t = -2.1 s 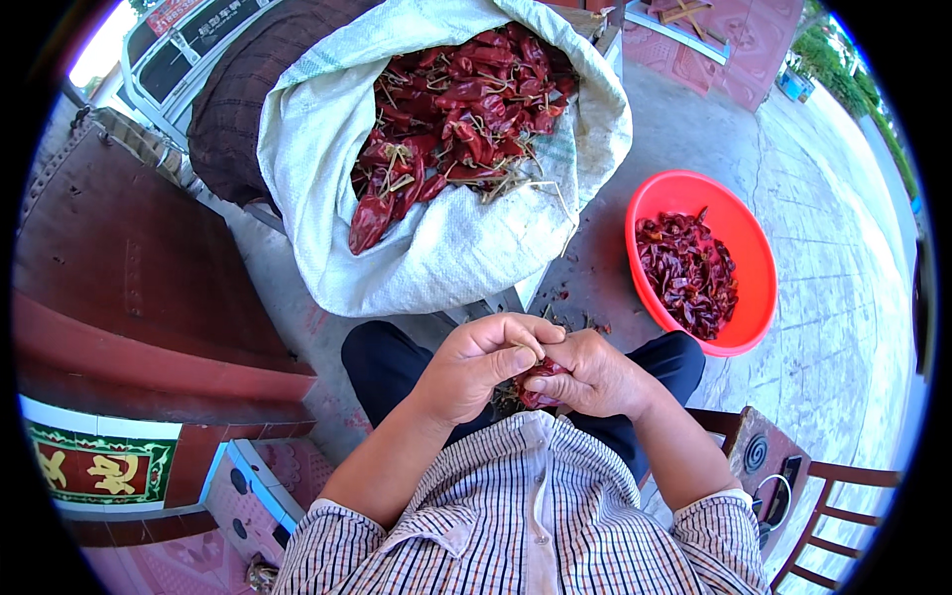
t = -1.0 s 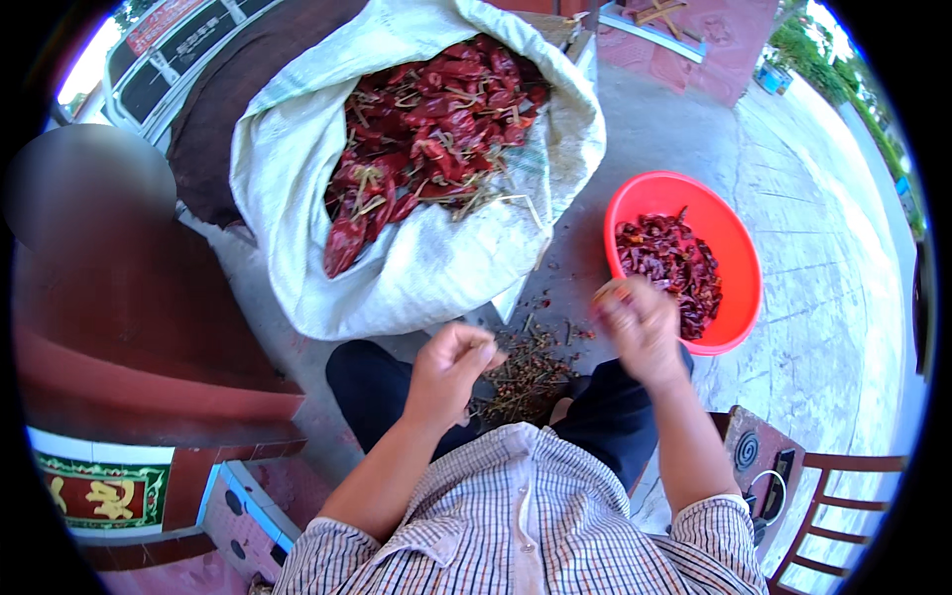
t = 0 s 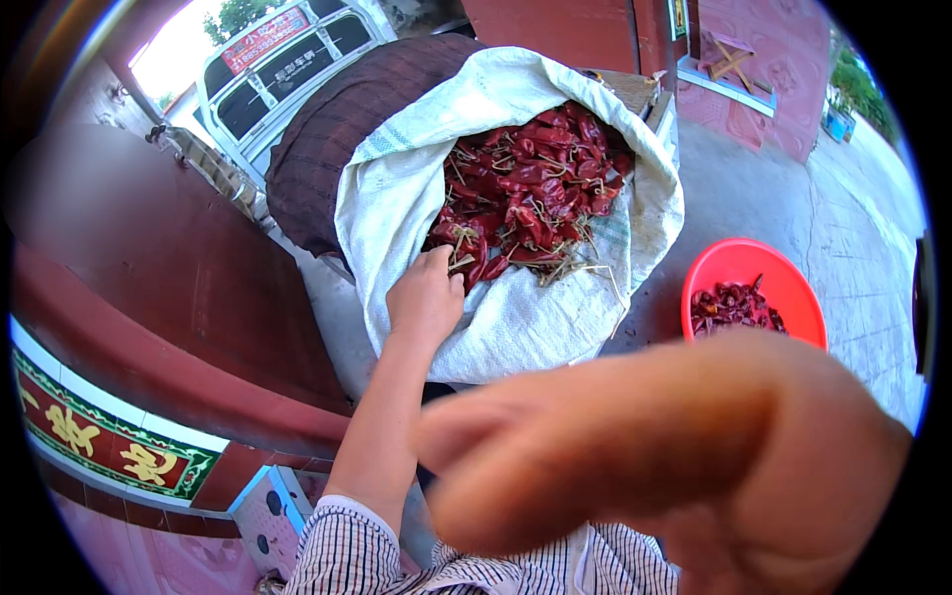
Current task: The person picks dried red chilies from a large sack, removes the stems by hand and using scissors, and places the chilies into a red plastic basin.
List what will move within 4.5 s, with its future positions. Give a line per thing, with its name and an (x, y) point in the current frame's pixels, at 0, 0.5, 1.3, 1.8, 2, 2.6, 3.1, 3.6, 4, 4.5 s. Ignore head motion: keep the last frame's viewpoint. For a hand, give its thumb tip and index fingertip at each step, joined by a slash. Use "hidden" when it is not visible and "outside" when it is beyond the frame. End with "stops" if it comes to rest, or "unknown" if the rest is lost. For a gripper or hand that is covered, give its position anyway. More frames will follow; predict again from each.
wide dried red chili: hidden hidden (528, 369) (548, 395) (553, 399) (612, 395) (602, 404) hidden hidden hidden
dried red chili: hidden hidden (437, 299) (437, 299) (437, 299) (437, 299) (442, 287) (539, 374) (547, 397) (609, 388)
left hand: (456, 278)/(444, 250) (451, 277)/(446, 255) (515, 365)/(517, 351) (527, 384)/(528, 392) (522, 380)/(528, 389) (555, 431)/(557, 397) (445, 302)/(427, 287) (517, 390)/(505, 373) (526, 398)/(528, 388) (545, 410)/(538, 397)
right hand: (558, 500)/(537, 426) (559, 452)/(534, 385) (507, 396)/(515, 371) (520, 421)/(534, 410) (527, 418)/(533, 421) (592, 406)/(587, 415) (577, 414)/(575, 415) (524, 383)/(526, 372) (526, 411)/(528, 408) (592, 398)/(586, 394)

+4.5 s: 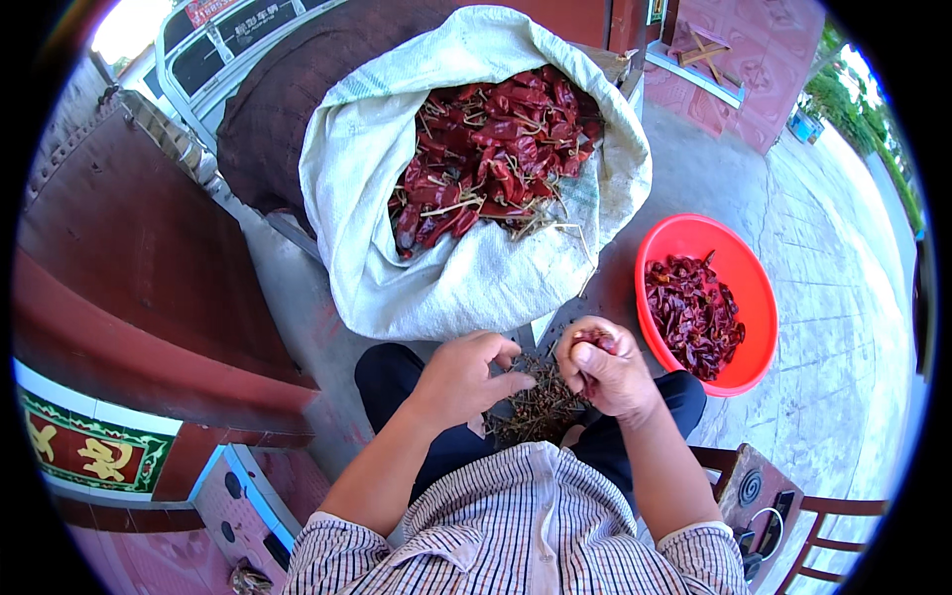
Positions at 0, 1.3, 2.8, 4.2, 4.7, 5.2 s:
long dried red chili: hidden hidden (500, 264) (521, 347) (595, 357) hidden
long dried red chili: hidden hidden hidden (526, 283) (529, 326) (559, 366)
left hand: (519, 368)/(510, 356) (435, 267)/(435, 260) (465, 289)/(461, 296) (483, 319)/(491, 329) (480, 336)/(487, 343) (529, 380)/(527, 351)
right hand: (572, 355)/(564, 352) (507, 282)/(507, 227) (468, 317)/(466, 313) (507, 361)/(495, 363) (554, 378)/(561, 330) (546, 386)/(548, 364)

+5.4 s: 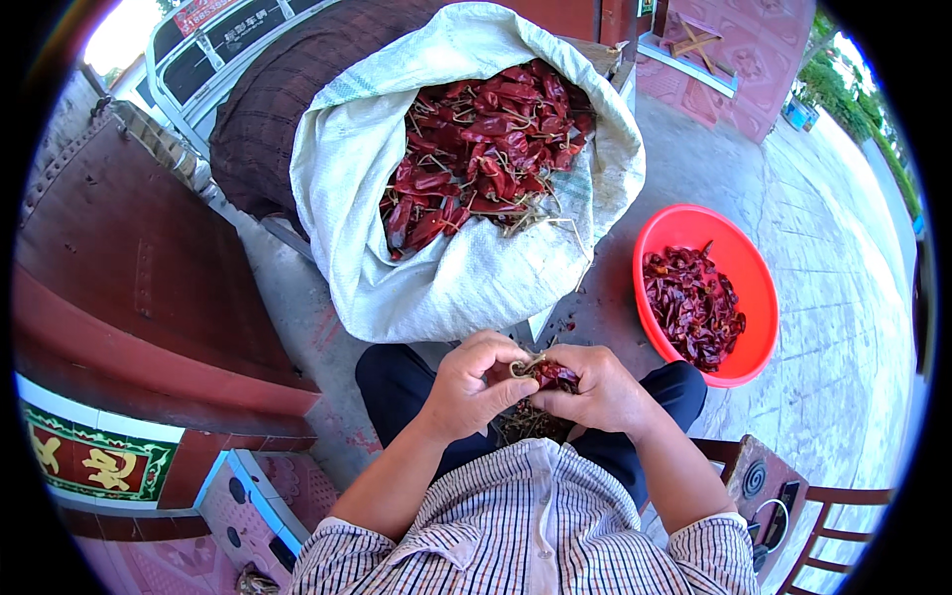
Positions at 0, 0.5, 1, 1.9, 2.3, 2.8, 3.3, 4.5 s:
long dried red chili: (553, 375) (556, 377) (578, 385) hidden hidden hidden hidden hidden
wide dried red chili: hidden hidden hidden hidden (429, 215) (503, 312) (532, 363) (566, 377)
left hand: (530, 388)/(523, 366) (534, 388)/(517, 389) (536, 383)/(535, 408) (508, 332)/(512, 314) (427, 224)/(429, 212) (478, 308)/(477, 288) (518, 356)/(516, 347) (432, 219)/(420, 209)
right hand: (534, 405)/(539, 383) (540, 402)/(548, 371) (553, 413)/(554, 403) (720, 281)/(737, 258) (670, 311)/(663, 308) (518, 342)/(525, 303) (530, 379)/(521, 373) (542, 398)/(550, 385)

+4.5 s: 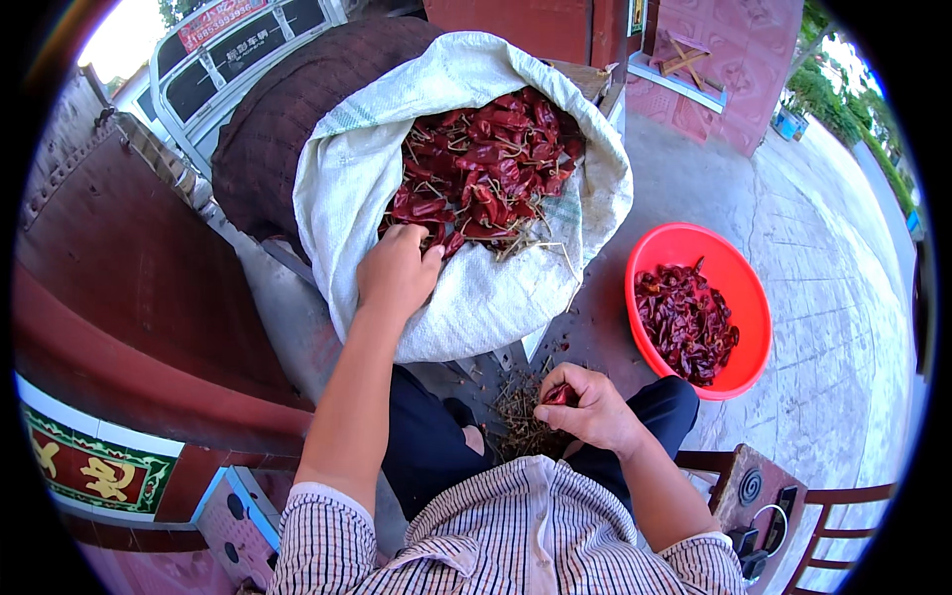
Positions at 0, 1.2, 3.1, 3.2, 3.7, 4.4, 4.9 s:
black-handled scissors: hidden hidden hidden hidden (473, 264) (482, 288) (571, 400)
white woven sack of chilies: (463, 195) (463, 195) (462, 187) (462, 183) (464, 159) (464, 168) (464, 184)
small dried red chili: hidden (527, 364) (440, 301) (446, 310) (439, 207) (421, 285) (470, 370)
left hand: (431, 245)/(420, 235) (493, 377)/(500, 355) (457, 314)/(452, 305) (457, 293)/(453, 284) (449, 204)/(442, 198) (417, 264)/(419, 260) (465, 358)/(468, 347)
right hand: (537, 415)/(544, 403) (519, 375)/(516, 356) (571, 367)/(570, 342) (548, 377)/(546, 354) (493, 270)/(494, 256) (512, 291)/(514, 282) (578, 437)/(581, 417)

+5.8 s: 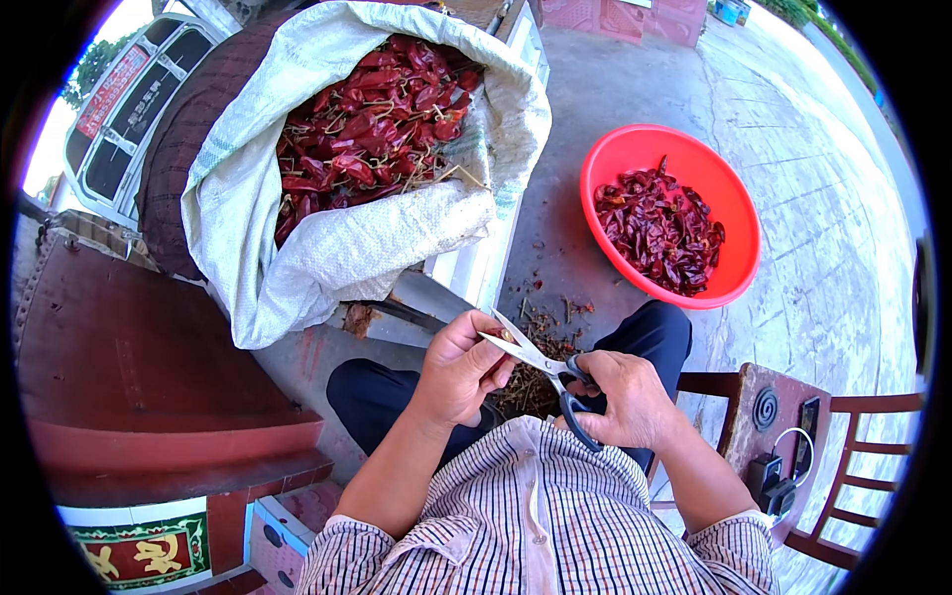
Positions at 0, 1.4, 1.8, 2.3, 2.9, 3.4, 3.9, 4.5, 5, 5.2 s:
black-handled scissors: (553, 369) (550, 375) (552, 384) (555, 374) (419, 264) hidden hidden hidden hidden hidden
white woven sack of chilies: (364, 161) (364, 161) (364, 161) (364, 161) (325, 139) (292, 158) (336, 162) (359, 176) stops
small dried red chili: (495, 339) (498, 352) (513, 351) hidden hidden (337, 309) (446, 370) outside (502, 565) (477, 316)
left hand: (492, 342)/(497, 336) (499, 351)/(503, 349) (510, 349)/(516, 350) (380, 336)/(379, 335) (301, 193)/(291, 193) (322, 317)/(313, 310) (364, 328)/(352, 296) (355, 182)/(356, 146) (340, 248)/(340, 232) (332, 264)/(321, 243)
right hand: (562, 425)/(583, 374) (556, 424)/(588, 389) (546, 431)/(577, 405) (563, 408)/(582, 390) (425, 274)/(436, 248) (371, 309)/(361, 286) (451, 393)/(457, 375) outside (524, 544)/(496, 528) (468, 337)/(454, 328)

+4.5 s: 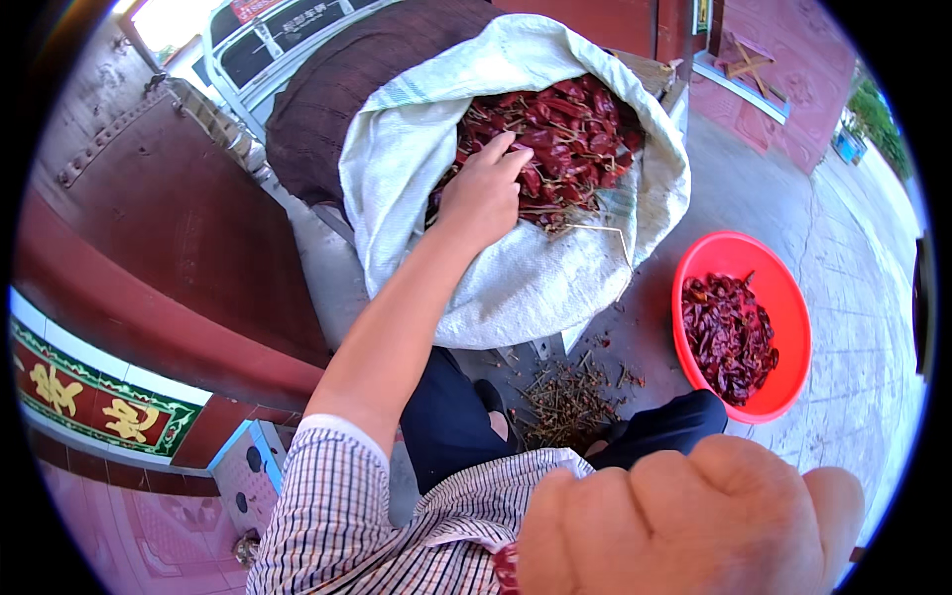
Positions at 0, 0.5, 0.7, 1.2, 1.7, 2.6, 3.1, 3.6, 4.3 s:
small dried red chili: (506, 567) (590, 536) (590, 341) hidden hidden hidden hidden hidden hidden
slender dried red chili: hidden (475, 233) (472, 236) (512, 285) (536, 340) (543, 347) hidden hidden hidden
left hand: (507, 187)/(519, 156) (468, 237)/(471, 222) (460, 248)/(455, 225) (490, 291)/(489, 265) (514, 343)/(516, 332) (541, 348)/(532, 348) (522, 410)/(510, 417) (559, 406)/(572, 380) (431, 265)/(432, 254)
right hand: outside/(504, 574) (614, 520)/(600, 501) (577, 355)/(566, 344) (511, 303)/(513, 275) (514, 357)/(522, 352) (542, 364)/(557, 359) (541, 418)/(551, 408) (668, 330)/(656, 326) (603, 350)/(606, 340)

